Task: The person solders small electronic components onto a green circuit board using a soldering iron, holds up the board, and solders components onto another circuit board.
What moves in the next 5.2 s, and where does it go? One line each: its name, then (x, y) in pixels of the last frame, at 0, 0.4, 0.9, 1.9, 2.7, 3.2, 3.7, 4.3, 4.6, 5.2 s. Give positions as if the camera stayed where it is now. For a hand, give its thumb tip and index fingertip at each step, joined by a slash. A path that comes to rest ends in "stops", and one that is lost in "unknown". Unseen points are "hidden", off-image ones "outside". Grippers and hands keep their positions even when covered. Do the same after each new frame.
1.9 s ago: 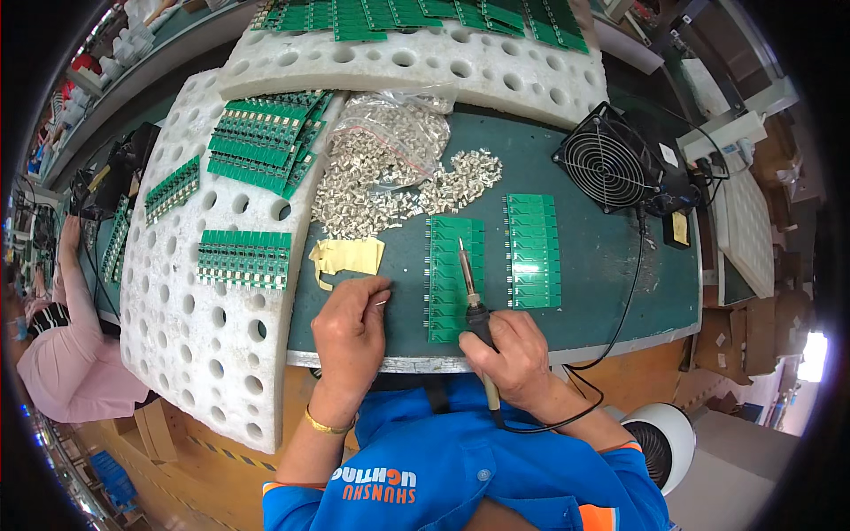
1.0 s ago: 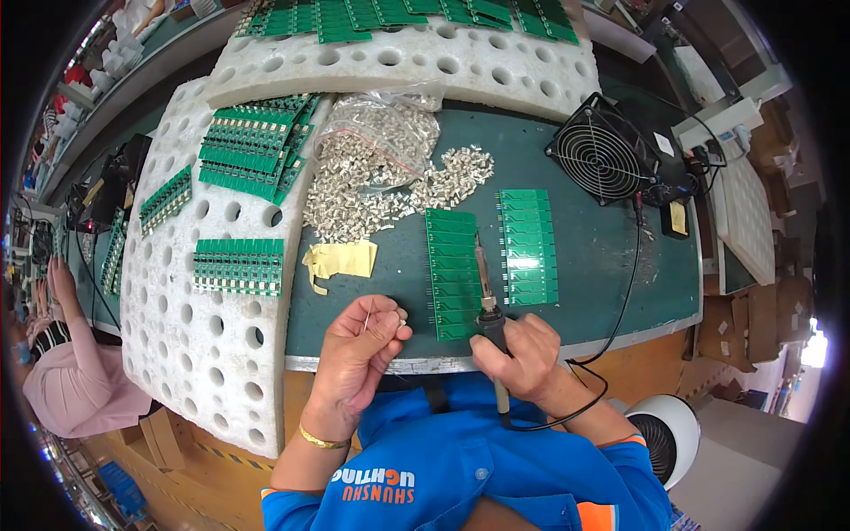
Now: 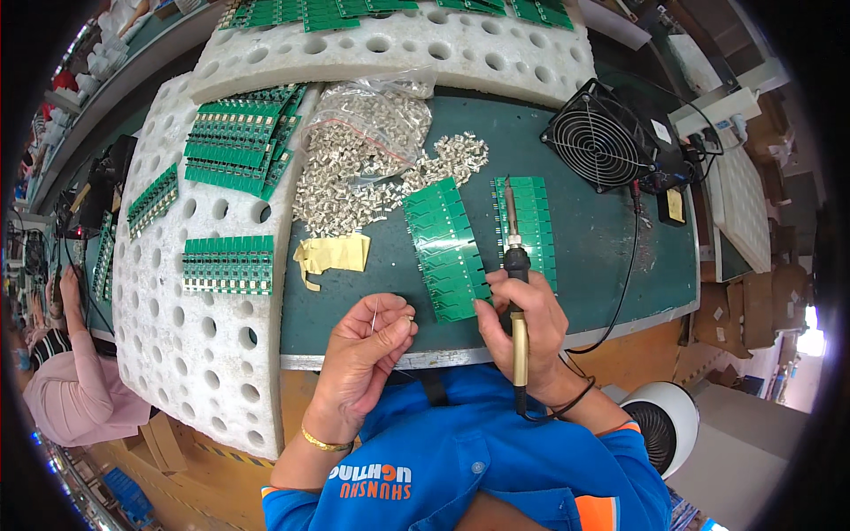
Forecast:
soldering iron: (515, 265) (546, 250) (541, 263) (540, 259) (521, 273) (505, 282) (483, 287) stops
green circuit board panel: (446, 250) (457, 247) (444, 257) (448, 254) (438, 257) (435, 261) stops
thin solder wire: (373, 321) (376, 317) (414, 318) (427, 325) (421, 328) (417, 329) (408, 333) (399, 332) (385, 329) (390, 348)
left hand: (399, 321)/(396, 298) (403, 325)/(396, 294) (437, 329)/(422, 282) (443, 336)/(420, 282) (434, 336)/(416, 284) (427, 332)/(396, 279) (413, 334)/(378, 277) (399, 336)/(373, 280) (389, 336)/(369, 288) (395, 338)/(388, 333)
right hand: (481, 300)/(497, 285) (503, 289)/(525, 264) (500, 304)/(525, 281) (508, 297)/(528, 276) (492, 299)/(503, 291) (479, 313)/(484, 301) (471, 315)/(468, 306) stops

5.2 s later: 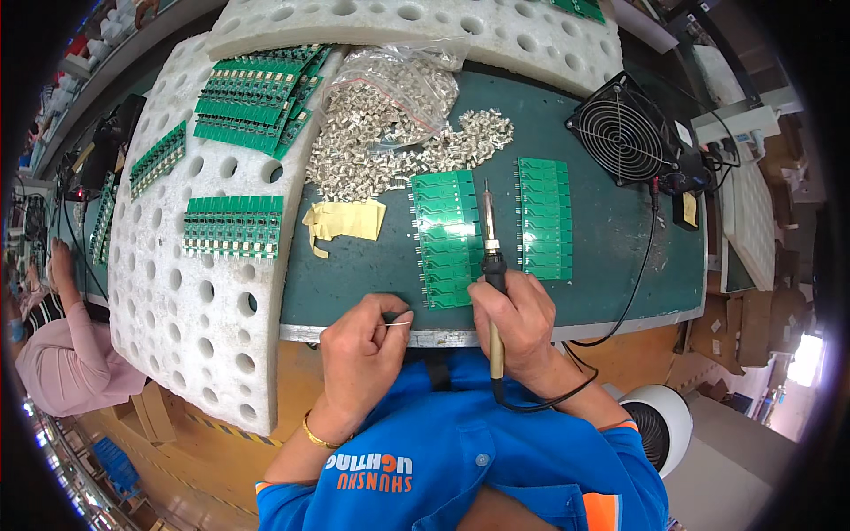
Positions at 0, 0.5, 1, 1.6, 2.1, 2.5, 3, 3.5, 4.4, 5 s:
soldering iron: (494, 269) (498, 274) (496, 280) (463, 287) (461, 285) (461, 282) (456, 282) (473, 275) (482, 262) (540, 248)
green circuit board panel: (448, 238) (452, 246) (450, 246) (446, 243) (448, 242) (450, 245) (447, 243) (450, 242) (449, 240) (469, 231)
thin solder wire: (397, 324) (405, 326) (416, 323) (413, 325) (417, 325) (395, 320) (411, 313) (417, 310) (416, 307) (403, 294)
left hand: (403, 313)/(396, 308) (411, 320)/(410, 308) (420, 321)/(425, 301) (417, 322)/(422, 302) (422, 322)/(425, 302) (404, 320)/(403, 303) (414, 318)/(414, 304) (423, 316)/(419, 302) (421, 310)/(416, 308) (416, 294)/(419, 299)
right hand: (483, 296)/(478, 285) (486, 304)/(481, 292) (483, 305)/(482, 297) (456, 326)/(452, 306) (456, 324)/(448, 306) (455, 321)/(448, 302) (455, 321)/(447, 301) (465, 316)/(457, 296) (462, 305)/(462, 276) (492, 287)/(515, 264)

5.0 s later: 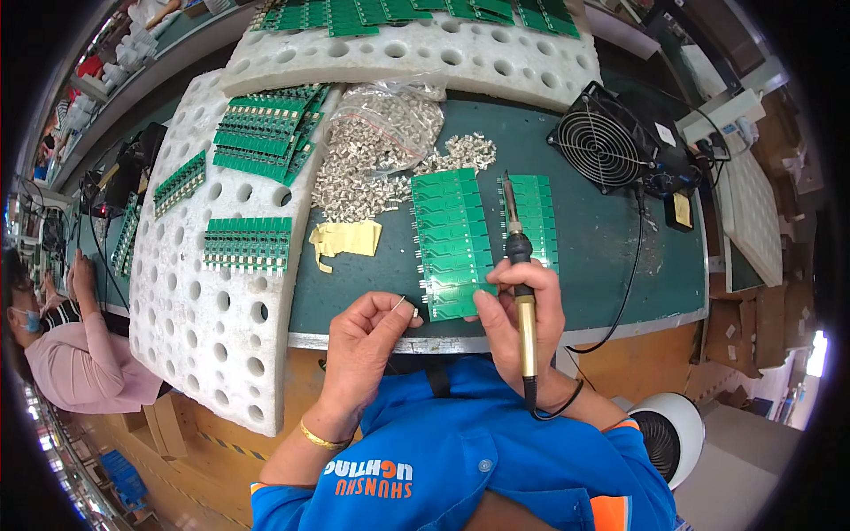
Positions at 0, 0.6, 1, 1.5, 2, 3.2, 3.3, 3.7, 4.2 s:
soldering iron: (519, 255) (527, 256) (523, 255) (501, 258) (466, 271) (427, 279) (436, 279) (437, 289) (450, 289)
green circuit board panel: (453, 243) (459, 233) (458, 234) (442, 241) (413, 257) stops
thin solder wire: (397, 304) (410, 299) (404, 304) (392, 306) (387, 318) (399, 326) stops
left hand: (408, 303)/(413, 308) (422, 301)/(426, 301) (422, 305)/(425, 304) (417, 311)/(411, 308) (409, 330)/(398, 322) stops
right hand: (476, 294)/(496, 271) (479, 297)/(510, 276) (475, 295)/(502, 277) (466, 295)/(480, 278) (453, 310)/(447, 288) (419, 328)/(412, 304) (425, 322)/(425, 304) (429, 328)/(426, 310) (434, 330)/(437, 310)

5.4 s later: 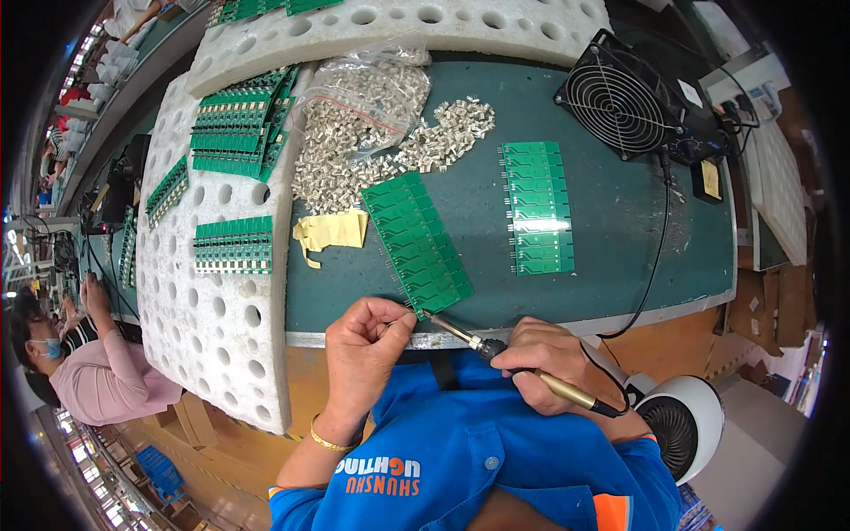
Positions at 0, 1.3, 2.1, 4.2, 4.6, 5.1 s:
thin solder wire: (402, 317) (403, 313) (394, 304) (387, 323) (370, 325) (379, 326)
left hand: (410, 318)/(404, 315) (411, 317)/(402, 310) (410, 315)/(398, 304) (405, 328)/(395, 322) (381, 333)/(372, 335) (375, 331)/(372, 333)
right hand: (508, 374)/(498, 360) (511, 375)/(501, 360) (508, 376)/(499, 359) (515, 382)/(508, 365) (513, 385)/(510, 366) (506, 392)/(505, 371)

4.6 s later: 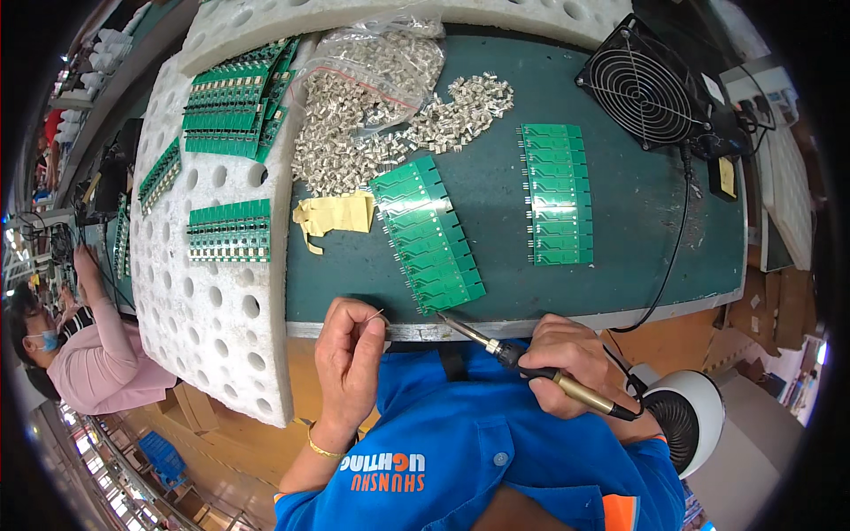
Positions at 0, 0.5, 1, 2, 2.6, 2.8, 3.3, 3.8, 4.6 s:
soldering iron: (513, 356) (503, 361) (500, 362) (511, 344) (513, 336) (512, 333) (512, 324) (523, 323) (519, 316)
thin solder wire: (376, 315) (385, 316) (421, 314) stops
left hand: (387, 323)/(378, 325) (382, 321)/(378, 324) (410, 321)/(406, 319) (410, 318)/(407, 313) stops
right hand: (525, 379)/(524, 361) (518, 387)/(518, 366) (510, 386)/(513, 367) (531, 362)/(511, 367) (539, 359)/(517, 358) (539, 355)/(516, 354) (544, 344)/(517, 342) (552, 344)/(527, 341) (542, 336)/(532, 319)

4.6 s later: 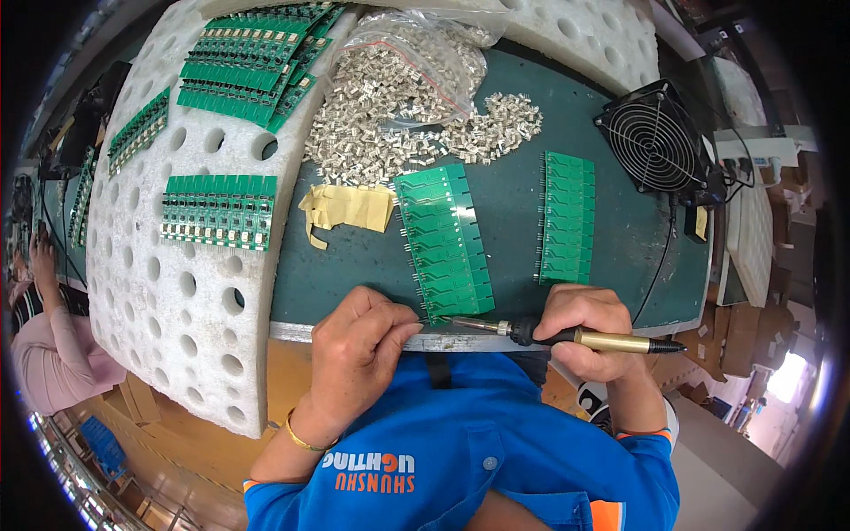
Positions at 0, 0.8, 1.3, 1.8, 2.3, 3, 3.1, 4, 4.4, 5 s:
soldering iron: (527, 331) (521, 333) (520, 334) (519, 335) (533, 334) (522, 326) (521, 324) (516, 328) (525, 331) (487, 303)
thin solder wire: (425, 323) (429, 322) (431, 323) (431, 323) (421, 319) (432, 319) (431, 317) (436, 319) (429, 316) (370, 288)
left hand: (410, 327)/(408, 318) (414, 326)/(413, 319) (416, 326)/(414, 318) (415, 326)/(416, 317) (406, 323)/(403, 317) (416, 323)/(413, 316) (418, 322)/(414, 316) (420, 322)/(417, 315) (414, 319)/(409, 315) (385, 285)/(372, 286)
right hand: (546, 350)/(541, 334) (541, 352)/(534, 331) (538, 353)/(533, 333) (537, 354)/(533, 333) (554, 355)/(550, 334) (545, 342)/(535, 325) (544, 341)/(535, 323) (538, 346)/(529, 330) (545, 352)/(540, 337) (480, 344)/(478, 337)

